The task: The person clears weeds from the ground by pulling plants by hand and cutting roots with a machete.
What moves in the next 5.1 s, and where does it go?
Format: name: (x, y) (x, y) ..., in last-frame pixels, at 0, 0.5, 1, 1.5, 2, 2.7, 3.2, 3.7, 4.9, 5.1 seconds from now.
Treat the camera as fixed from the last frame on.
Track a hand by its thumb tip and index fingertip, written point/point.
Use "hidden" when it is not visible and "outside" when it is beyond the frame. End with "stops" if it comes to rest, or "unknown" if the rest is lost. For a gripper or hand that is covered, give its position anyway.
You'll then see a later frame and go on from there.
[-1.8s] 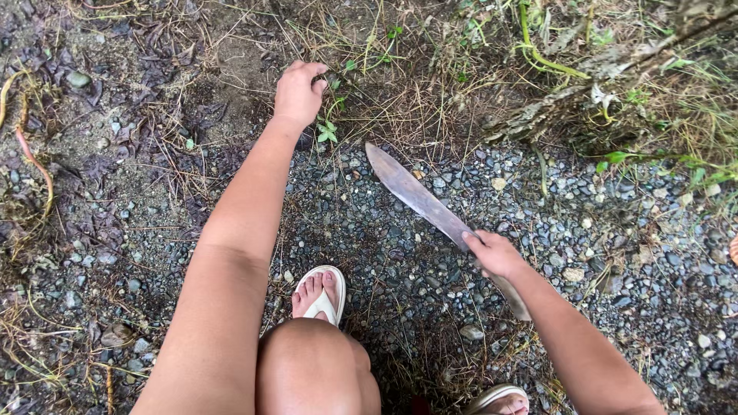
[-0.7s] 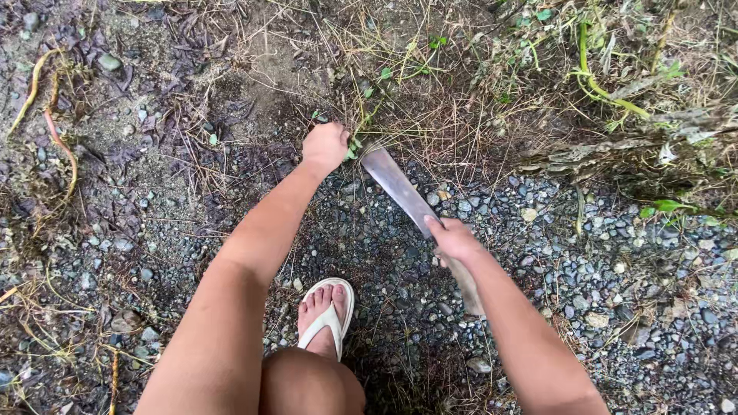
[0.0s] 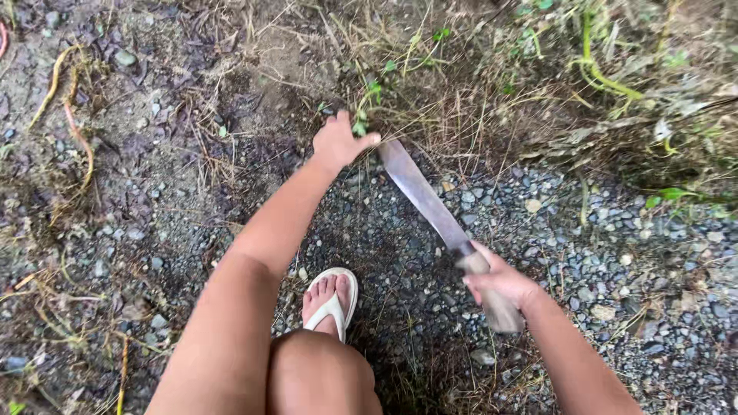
machete with wooden handle: (447, 231) (435, 226) (412, 218) (418, 234) (400, 214) (399, 209) (383, 178) (371, 154) (434, 238) (416, 208)
bunch of weeds and grass: (371, 98) (377, 89) (370, 80) (389, 82) (355, 36) (377, 44) outside outside (353, 75) (332, 55)
left hand: (377, 137)/(345, 114) (370, 110)/(366, 115) (358, 87)/(350, 85) (372, 101)/(368, 101) (319, 53)/(309, 61) (342, 51)/(349, 48) outside outside/(335, 2) (338, 110)/(334, 110) (320, 74)/(321, 81)
right hand: (465, 282)/(470, 241) (443, 284)/(445, 242) (415, 270)/(417, 230) (414, 290)/(432, 245) (398, 263)/(408, 222) (400, 258)/(408, 219) (383, 226)/(389, 190) (366, 198)/(372, 176) (448, 288)/(441, 249) (424, 256)/(423, 217)

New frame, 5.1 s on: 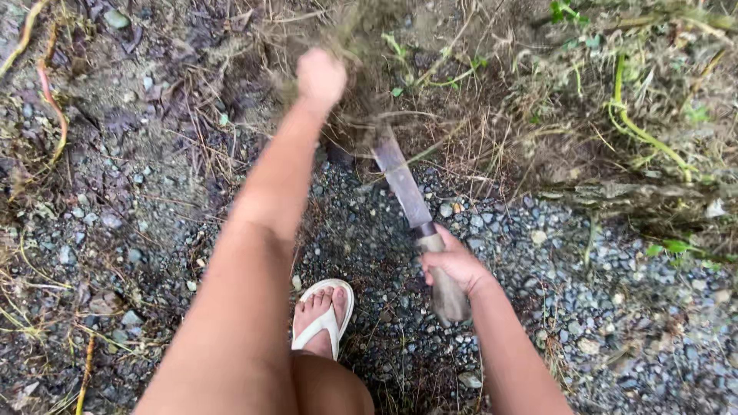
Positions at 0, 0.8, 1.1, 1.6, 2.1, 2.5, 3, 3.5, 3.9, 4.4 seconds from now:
machete with wooden handle: (417, 217) (441, 276) (398, 240) (436, 285) (409, 271) (426, 250) (423, 291) (432, 276) (430, 269) (433, 302)
bunch of weeds and grass: (352, 40) (345, 88) (317, 43) (404, 51) (437, 50) (442, 29) (478, 118) (480, 90) (513, 114) (399, 14)
left hand: (336, 58)/(335, 65) (335, 129)/(328, 135) (325, 75)/(323, 75) (392, 78)/(387, 71) (424, 84)/(425, 75) (455, 38)/(442, 28) (447, 164)/(440, 140) (464, 127)/(457, 122) (476, 147)/(492, 124) (399, 38)/(406, 14)
right hand: (420, 267)/(421, 226) (452, 334)/(442, 296) (399, 289)/(399, 254) (422, 347)/(432, 308) (389, 326)/(397, 293) (410, 303)/(420, 269) (401, 357)/(408, 322) (410, 321)/(417, 292) (404, 303)/(412, 284) (408, 352)/(420, 331)

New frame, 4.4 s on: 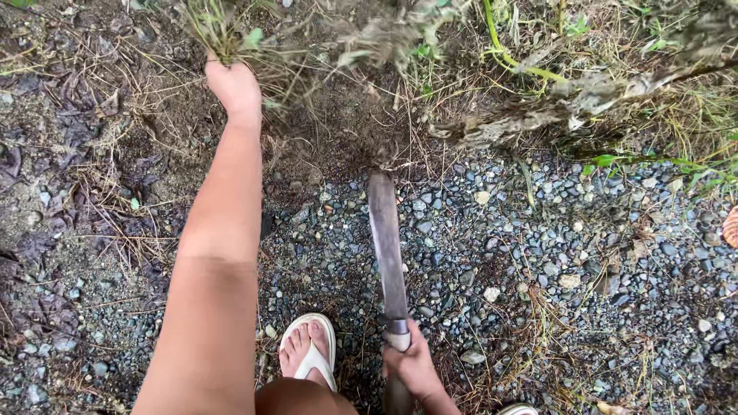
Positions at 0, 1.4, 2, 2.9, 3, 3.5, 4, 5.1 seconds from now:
machete with wooden handle: (392, 290) (370, 201) (388, 209) (393, 290) (397, 300) (386, 289) (399, 304) (400, 266)
bunch of weeds and grass: (231, 40) (366, 5) outside (313, 53) (319, 61) (405, 126) (401, 79) (411, 92)
left hand: (244, 61)/(238, 37) (351, 26)/(356, 19) (398, 15)/(394, 34) (316, 63)/(309, 58) (322, 87)/(318, 81) (394, 158)/(385, 139) (392, 101)/(386, 103) (407, 116)/(388, 95)
right hand: (385, 349)/(391, 323) (362, 249)/(361, 226) (381, 256)/(379, 238) (396, 377)/(396, 343) (394, 380)/(395, 351) (372, 364)/(374, 340) (386, 384)/(386, 353) (387, 338)/(390, 322)

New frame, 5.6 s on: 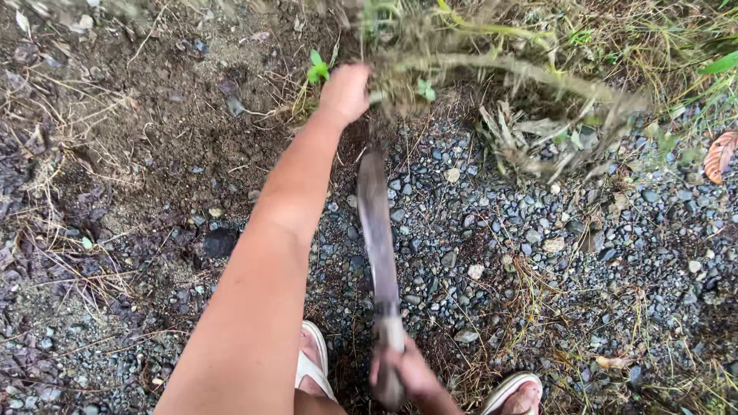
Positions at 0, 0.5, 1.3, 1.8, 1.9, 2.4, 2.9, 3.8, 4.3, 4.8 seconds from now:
machete with wooden handle: (384, 274) (407, 302) (413, 284) (394, 291) (399, 314) (393, 302) (396, 308) (403, 297) (404, 269) (401, 221)
bunch of weeds and grass: (381, 69) (353, 58) (331, 64) (385, 116) (382, 113) (362, 97) (354, 86) (402, 127) (398, 28) (412, 42)
left hand: (371, 96)/(368, 79) (337, 84)/(340, 64) (309, 96)/(308, 84) (374, 153)/(363, 132) (355, 138)/(357, 132) (348, 146)/(332, 132) (347, 123)/(338, 115) (388, 165)/(376, 157) (380, 62)/(371, 57) (409, 105)/(405, 40)
right hand: (378, 355)/(377, 329) (409, 388)/(402, 353) (413, 356)/(411, 336) (404, 377)/(400, 352) (410, 399)/(398, 361) (403, 383)/(398, 358) (402, 396)/(396, 363) (397, 388)/(393, 359) (391, 337)/(394, 321) (391, 285)/(394, 272)

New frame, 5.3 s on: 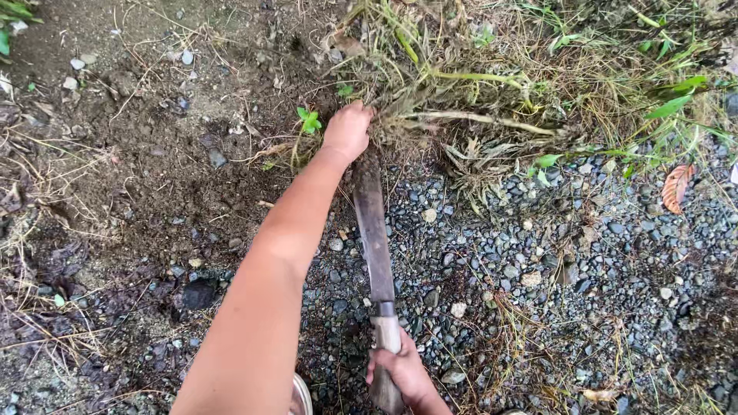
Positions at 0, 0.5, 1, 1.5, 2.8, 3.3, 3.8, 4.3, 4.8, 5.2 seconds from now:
machete with wooden handle: (381, 277) (381, 283) (372, 268) (383, 273) (373, 213) (346, 199) (356, 214) (365, 192) (358, 195) (357, 193)
bunch of weeds and grass: (386, 98) (342, 21) (372, 96) (339, 59) outside (359, 38) (357, 38) (355, 39) (344, 37) (345, 36)
left hand: (357, 129)/(367, 116) (310, 42)/(317, 4) (363, 145)/(359, 126) (300, 74)/(303, 60) (325, 24)/(322, 7) (329, 74)/(332, 38) (334, 80)/(329, 40) (329, 78)/(321, 47) (329, 80)/(310, 52) (326, 77)/(313, 48)
right hand: (373, 356)/(376, 332) (377, 371)/(372, 348) (366, 343)/(368, 328) (381, 360)/(382, 327) (385, 282)/(383, 253) (346, 266)/(347, 256) (355, 293)/(360, 271) (372, 265)/(371, 244) (357, 270)/(365, 237) (368, 265)/(355, 236)

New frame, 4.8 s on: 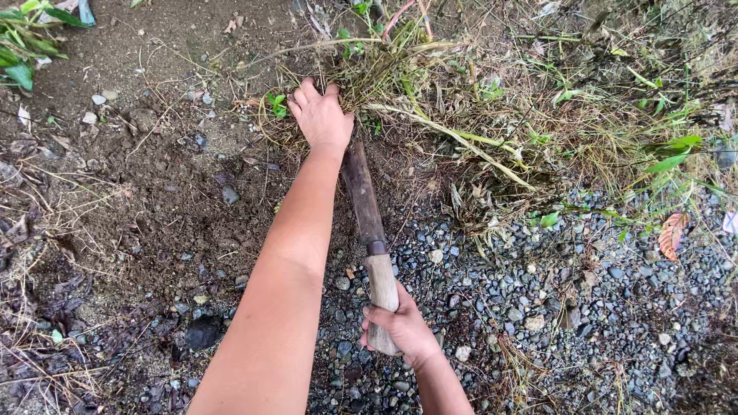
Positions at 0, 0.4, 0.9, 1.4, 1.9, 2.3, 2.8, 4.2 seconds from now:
machete with wooden handle: (371, 234) (371, 232) (373, 236) (368, 236) (371, 234) (370, 241) (381, 301) (383, 327)
bunch of weeds and grass: (369, 78) (370, 78) (369, 78) (369, 76) (378, 91) (370, 68) (388, 105) (252, 156)
left hand: (351, 117)/(335, 90) (348, 114)/(338, 86) (351, 110)/(338, 85) (351, 111)/(339, 84) (345, 117)/(348, 91) (348, 97)/(330, 70) (378, 145)/(358, 116) (275, 162)/(265, 162)
right hand: (366, 311)/(375, 276) (378, 308)/(365, 275) (386, 312)/(367, 277) (363, 316)/(368, 287) (363, 318)/(370, 285) (361, 322)/(368, 292) (365, 408)/(378, 358) outside/(384, 386)

